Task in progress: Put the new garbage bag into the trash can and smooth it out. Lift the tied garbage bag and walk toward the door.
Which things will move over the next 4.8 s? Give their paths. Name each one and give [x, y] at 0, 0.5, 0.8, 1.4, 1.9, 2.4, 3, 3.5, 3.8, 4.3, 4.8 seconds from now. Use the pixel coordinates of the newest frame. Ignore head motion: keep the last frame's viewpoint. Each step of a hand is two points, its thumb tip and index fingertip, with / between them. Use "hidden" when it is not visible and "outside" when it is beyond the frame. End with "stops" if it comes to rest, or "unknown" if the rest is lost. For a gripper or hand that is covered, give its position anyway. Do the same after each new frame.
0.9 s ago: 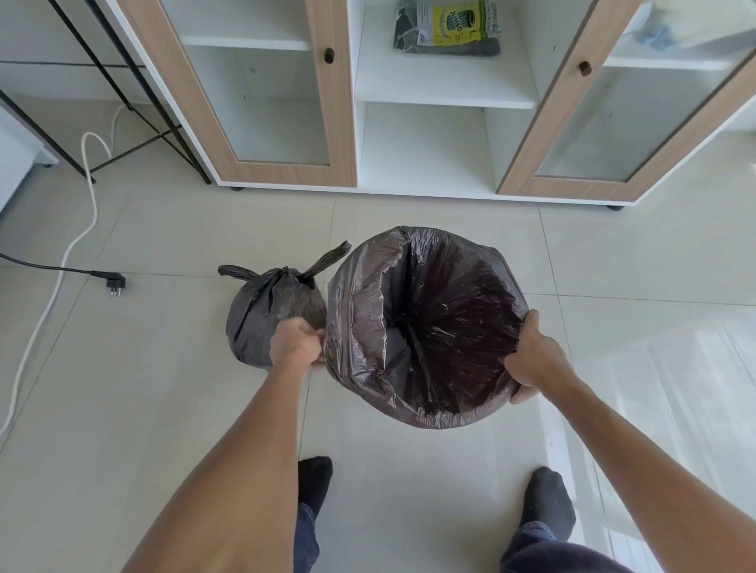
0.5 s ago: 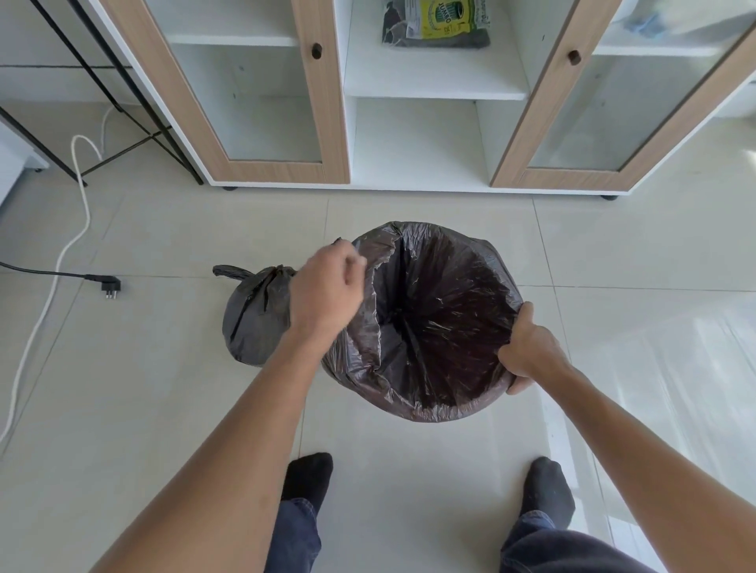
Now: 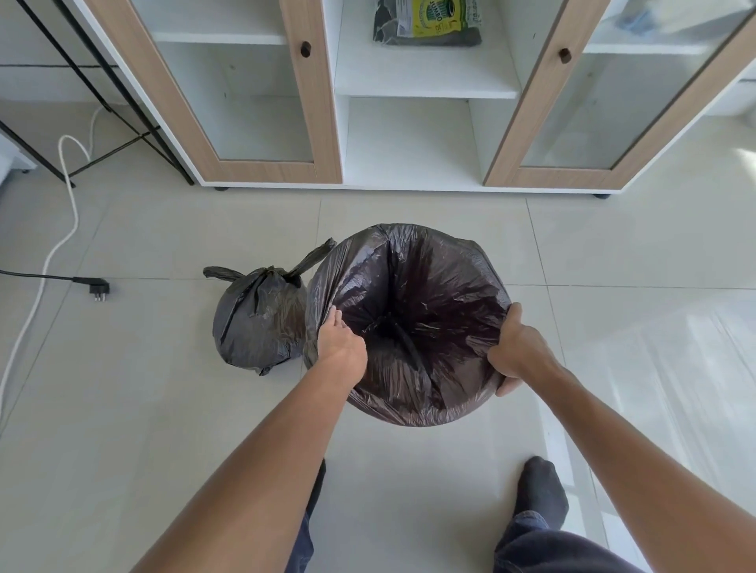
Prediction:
open dark plastic garbage bag liner: [409, 324] [410, 325] [411, 328] [411, 331] [410, 334] [409, 339] stops
left hand: [352, 355]/[347, 337] [397, 347]/[380, 333] [385, 365]/[362, 354] [387, 357]/[372, 311] [393, 364]/[369, 319] [376, 385]/[379, 345] [378, 399]/[375, 352] [392, 393]/[374, 373] [385, 372]/[383, 347] [242, 367]/[236, 336] [223, 270]/[202, 282]
right hand: [509, 350]/[509, 327] [431, 334]/[434, 316] [436, 381]/[459, 361] [422, 360]/[431, 312] [420, 345]/[434, 330] [414, 385]/[425, 347] [408, 352]/[412, 320] [424, 378]/[444, 361] [432, 351]/[450, 342] [366, 305]/[379, 289] [308, 261]/[323, 245]

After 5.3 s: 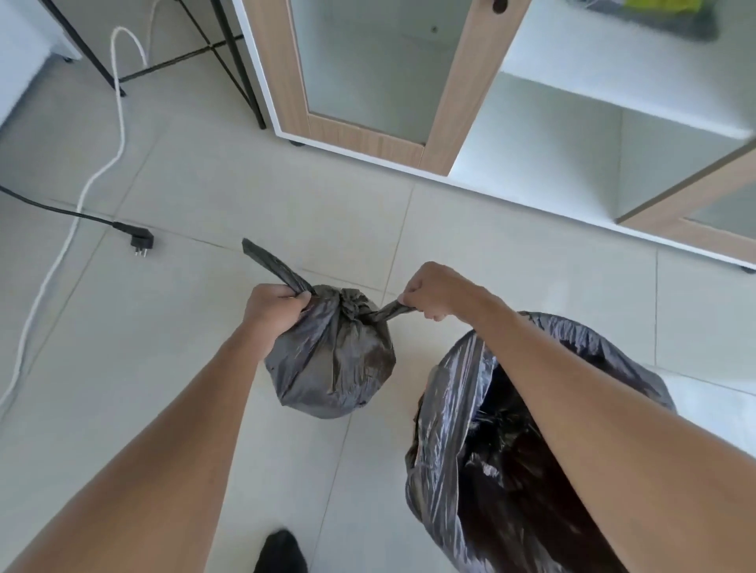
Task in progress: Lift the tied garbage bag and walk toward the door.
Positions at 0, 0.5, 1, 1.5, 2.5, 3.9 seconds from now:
small tied black garbage bag: [331, 348] hidden hidden hidden hidden outside

